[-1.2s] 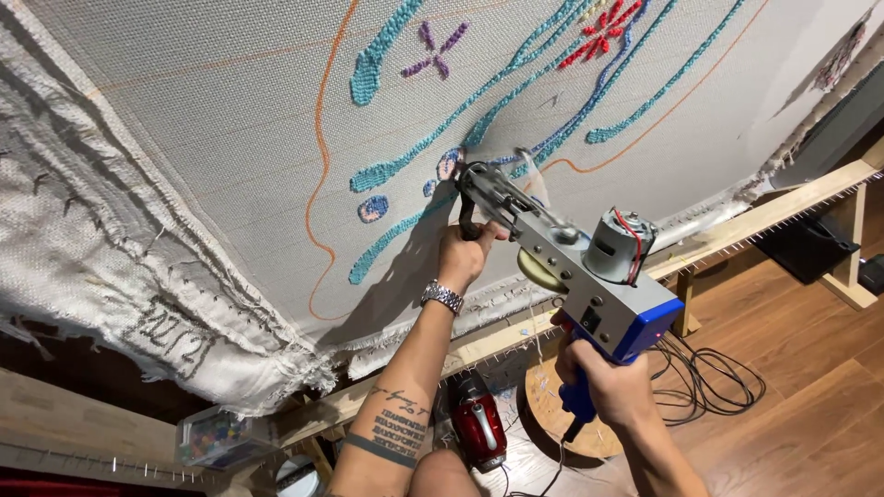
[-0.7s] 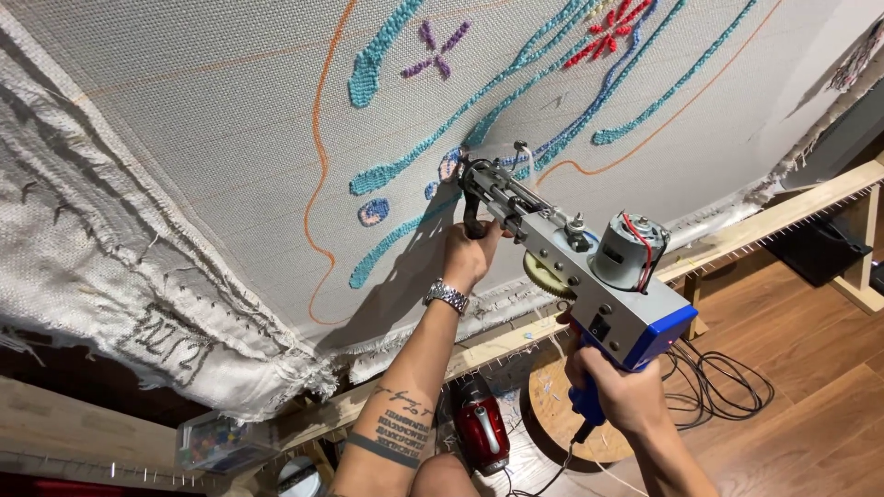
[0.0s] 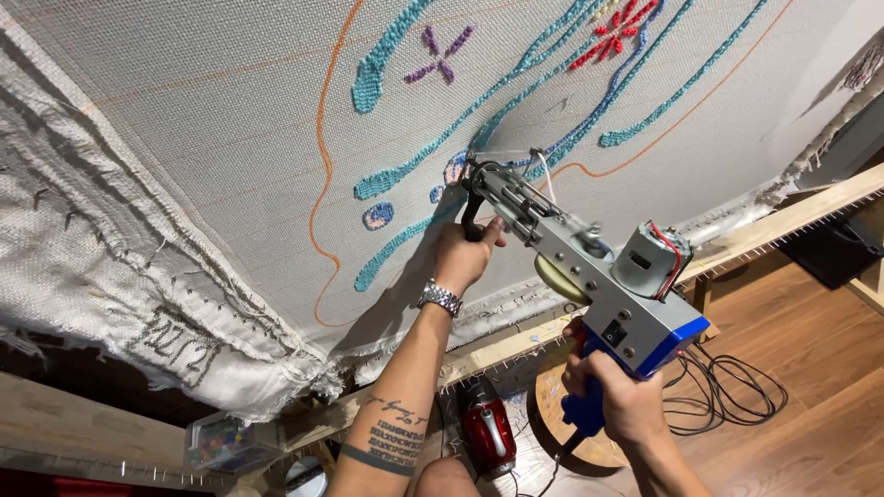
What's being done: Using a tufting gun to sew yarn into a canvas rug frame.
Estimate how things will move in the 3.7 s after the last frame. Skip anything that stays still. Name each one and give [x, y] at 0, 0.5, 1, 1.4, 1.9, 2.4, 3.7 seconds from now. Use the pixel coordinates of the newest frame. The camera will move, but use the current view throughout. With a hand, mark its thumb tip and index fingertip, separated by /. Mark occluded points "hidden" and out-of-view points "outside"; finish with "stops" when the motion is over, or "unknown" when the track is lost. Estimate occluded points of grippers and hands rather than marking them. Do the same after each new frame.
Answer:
silver and blue tufting gun: [601, 283] [600, 285] [606, 274] [655, 285] [739, 323] [754, 356] [428, 329]
left hand: [502, 219]/[503, 249] [509, 224]/[521, 246] [509, 210]/[510, 212] [553, 258]/[547, 251] [617, 294]/[614, 299] [622, 324]/[636, 323] [370, 369]/[388, 397]
right hand: [581, 361]/[573, 336] [588, 369]/[600, 389] [600, 359]/[607, 346] [664, 382]/[661, 354] [782, 465]/[726, 389] [817, 492]/[768, 429] [490, 215]/[484, 215]

